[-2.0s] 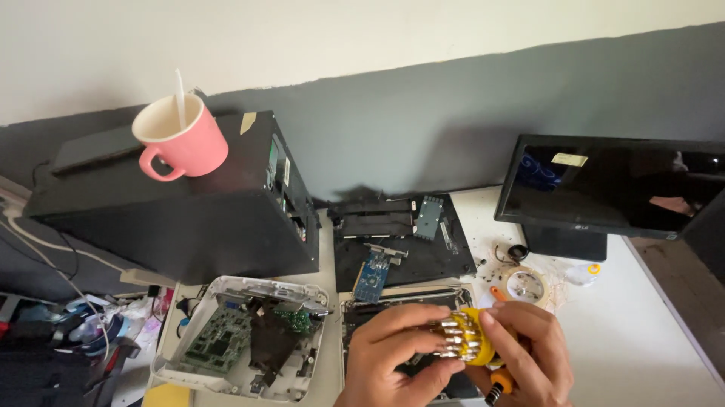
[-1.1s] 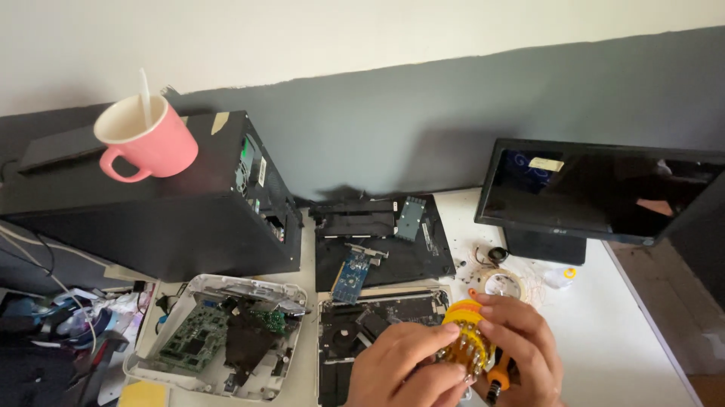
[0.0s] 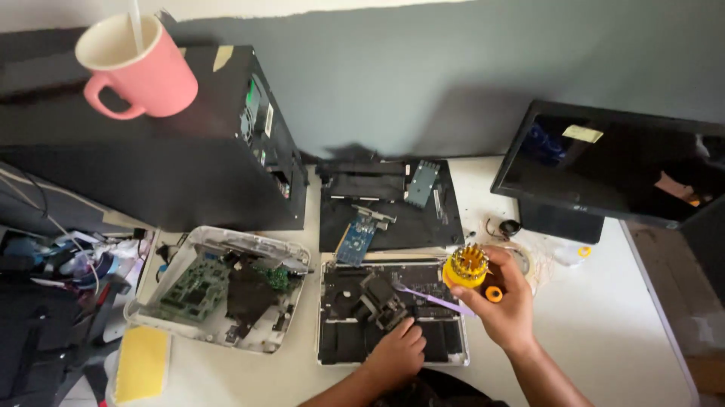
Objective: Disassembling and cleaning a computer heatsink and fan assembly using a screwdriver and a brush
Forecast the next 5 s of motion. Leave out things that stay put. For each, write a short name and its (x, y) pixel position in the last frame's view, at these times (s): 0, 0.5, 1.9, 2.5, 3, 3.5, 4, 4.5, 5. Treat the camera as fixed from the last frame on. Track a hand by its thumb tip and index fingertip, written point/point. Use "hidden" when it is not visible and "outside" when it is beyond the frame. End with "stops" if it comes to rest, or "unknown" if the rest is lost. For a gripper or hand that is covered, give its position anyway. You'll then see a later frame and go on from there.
yellow screwdriver bit holder: (466, 268) (460, 273) (483, 342) (459, 329) (461, 314) (494, 303) (488, 300) (453, 284) (439, 277)
orange and black screwdriver: (493, 293) (488, 297) (517, 364) (494, 349) (493, 336) (515, 324) (511, 326) (476, 313) (467, 302)
left hand: (422, 353)/(417, 356) (415, 348)/(410, 358) (455, 330)/(463, 308) (440, 301)/(453, 304) (444, 319)/(451, 317) (478, 308)/(486, 254) (476, 311)/(480, 236) (429, 285)/(437, 215) (427, 287)/(409, 218)
right hand: (454, 290)/(478, 258) (449, 296)/(472, 259) (475, 363)/(478, 311) (463, 349)/(456, 299) (454, 335)/(456, 285) (479, 317)/(484, 274) (472, 312)/(486, 277) (440, 297)/(455, 263) (434, 291)/(443, 257)

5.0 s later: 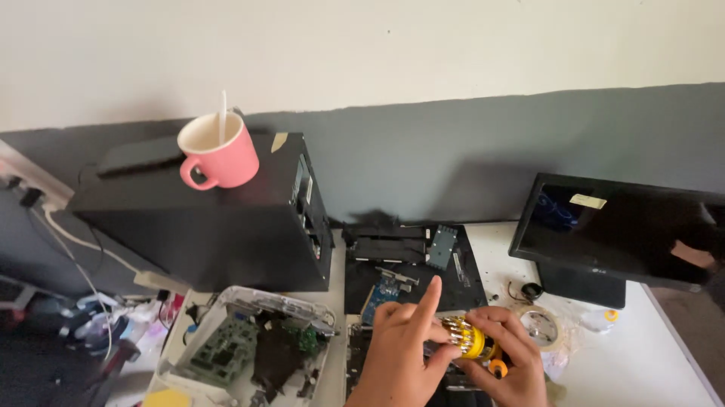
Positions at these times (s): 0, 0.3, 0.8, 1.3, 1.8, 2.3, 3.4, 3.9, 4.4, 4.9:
yellow screwdriver bit holder: (467, 338) (513, 340) (564, 351) (517, 341) (495, 324) (489, 292) (495, 315) (511, 310) (465, 274) (453, 282)
orange and black screwdriver: (496, 366) (517, 369) (545, 392) (529, 383) (521, 378) (524, 351) (519, 358) (536, 348) (503, 317) (485, 300)
small metal screwdriver bit: hidden hidden hidden hidden hidden hidden (459, 329) (437, 338) (367, 354) hidden
left hand: (456, 349)/(435, 279) (496, 345)/(486, 303) (521, 370)/(551, 314) (504, 386)/(515, 311) (490, 365)/(482, 324) (495, 334)/(485, 292) (461, 322)/(464, 329) (433, 335)/(435, 336) (368, 351)/(370, 347) (384, 303)/(381, 301)
right hand: (461, 354)/(468, 319) (486, 365)/(490, 322) (518, 385)/(516, 341) (490, 381)/(495, 337) (495, 374)/(475, 322) (502, 353)/(481, 305) (490, 356)/(477, 317) (507, 342)/(513, 308) (457, 285)/(469, 267) (482, 301)/(484, 283)

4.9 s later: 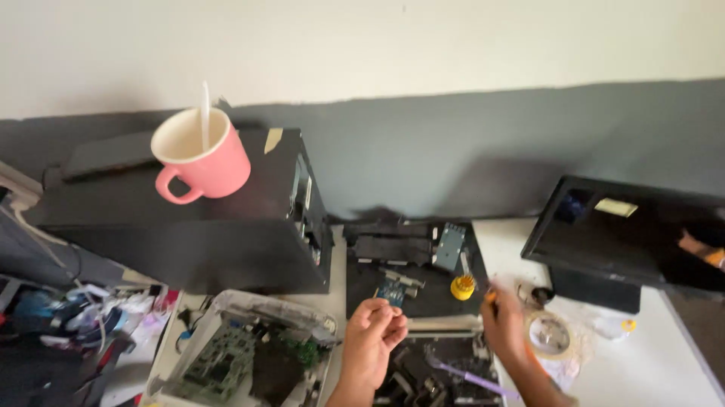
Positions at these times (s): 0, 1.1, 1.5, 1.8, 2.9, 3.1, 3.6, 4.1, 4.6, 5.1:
orange and black screwdriver: (491, 298) (492, 371) (470, 379) (474, 378) (473, 388) (473, 383) (477, 352) (511, 372) (510, 396) (500, 386)
small metal screwdriver bit: hidden (463, 346) (447, 366) (455, 360) hidden hidden hidden (491, 341) (486, 359) (476, 349)
dark gray metal heatsink housing: (417, 382) (417, 382) (417, 382) (417, 382) (418, 379) (420, 379) (435, 356) (440, 329) (448, 340) (441, 336)
left hand: (388, 307)/(385, 305) (461, 344)/(454, 338) (457, 372)/(448, 368) (469, 382)/(469, 368) (416, 398)/(404, 340) (412, 394)/(400, 337) (448, 377)/(431, 328) (449, 349)/(395, 284) (461, 376)/(400, 291) (461, 367)/(400, 297)
right hand: (488, 300)/(490, 281) (477, 372)/(480, 357) (462, 388)/(470, 384) (470, 387)/(477, 376) (474, 391)/(466, 378) (464, 394)/(466, 372) (462, 364)/(465, 350) (494, 382)/(501, 334) outside/(497, 357) (512, 401)/(493, 352)

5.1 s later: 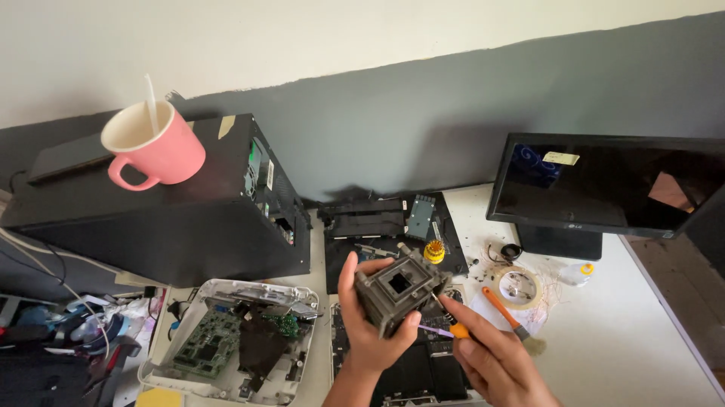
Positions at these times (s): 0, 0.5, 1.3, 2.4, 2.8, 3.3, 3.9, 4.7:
dark gray metal heatsink housing: (398, 288) (394, 296) (388, 292) (415, 334) stops
left hand: (413, 311)/(353, 255) (409, 323)/(358, 271) (407, 313)/(369, 262) (422, 334)/(409, 315) stops
right hand: (469, 341)/(453, 302) (468, 334)/(435, 303) (458, 328)/(432, 292) (421, 312)/(425, 314) (422, 318)/(424, 318) (423, 325)/(424, 322) (422, 324)/(426, 328) (416, 327)/(420, 327)

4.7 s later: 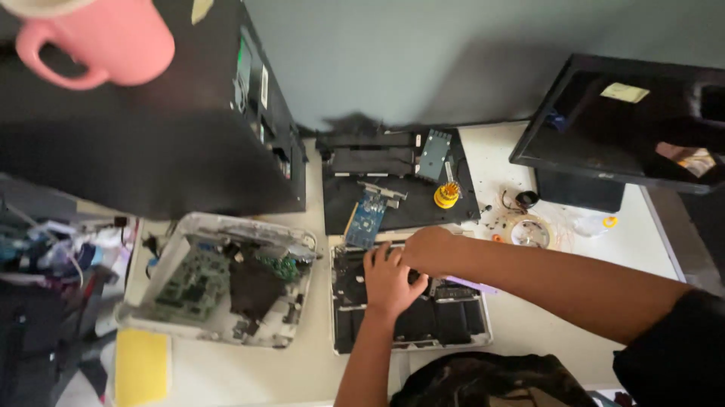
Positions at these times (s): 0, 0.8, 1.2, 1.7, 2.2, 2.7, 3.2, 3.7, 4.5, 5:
orange and black screwdriver: hidden hidden hidden hidden hidden hidden hidden hidden (450, 268) (449, 283)
right hand: (420, 266)/(424, 266) (425, 256)/(424, 255) (426, 257)/(428, 266) (434, 264)/(439, 270) (434, 260)/(440, 265) (426, 264)/(429, 264) (432, 262)/(429, 263) (428, 254)/(428, 252) (436, 270)/(441, 263) (439, 283)/(437, 277)

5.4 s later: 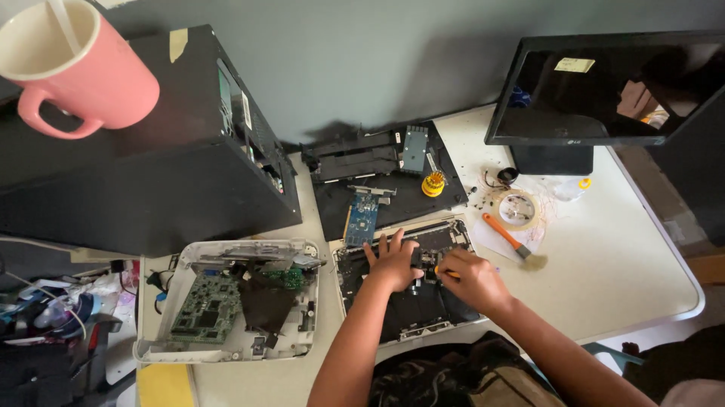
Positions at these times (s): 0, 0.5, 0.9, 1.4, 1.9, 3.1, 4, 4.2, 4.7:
orange and black screwdriver: (446, 272) hidden hidden hidden (445, 268) (415, 255) hidden hidden hidden
dark gray metal heatsink housing: (423, 267) (415, 267) (417, 268) (418, 269) (420, 269) (406, 263) (411, 269) stops
left hand: (421, 272)/(415, 247) (418, 273)/(414, 248) (412, 273)/(415, 248) (419, 265)/(408, 231) (421, 272)/(386, 234) (420, 273)/(394, 240) (422, 278)/(398, 255) stops
right hand: (442, 275)/(440, 272) (428, 271)/(426, 270) (414, 278)/(414, 283) (420, 279)/(421, 285) (440, 273)/(439, 265) (415, 259)/(411, 254) (393, 243)/(397, 245) (390, 244)/(393, 246) (389, 244)/(392, 251)

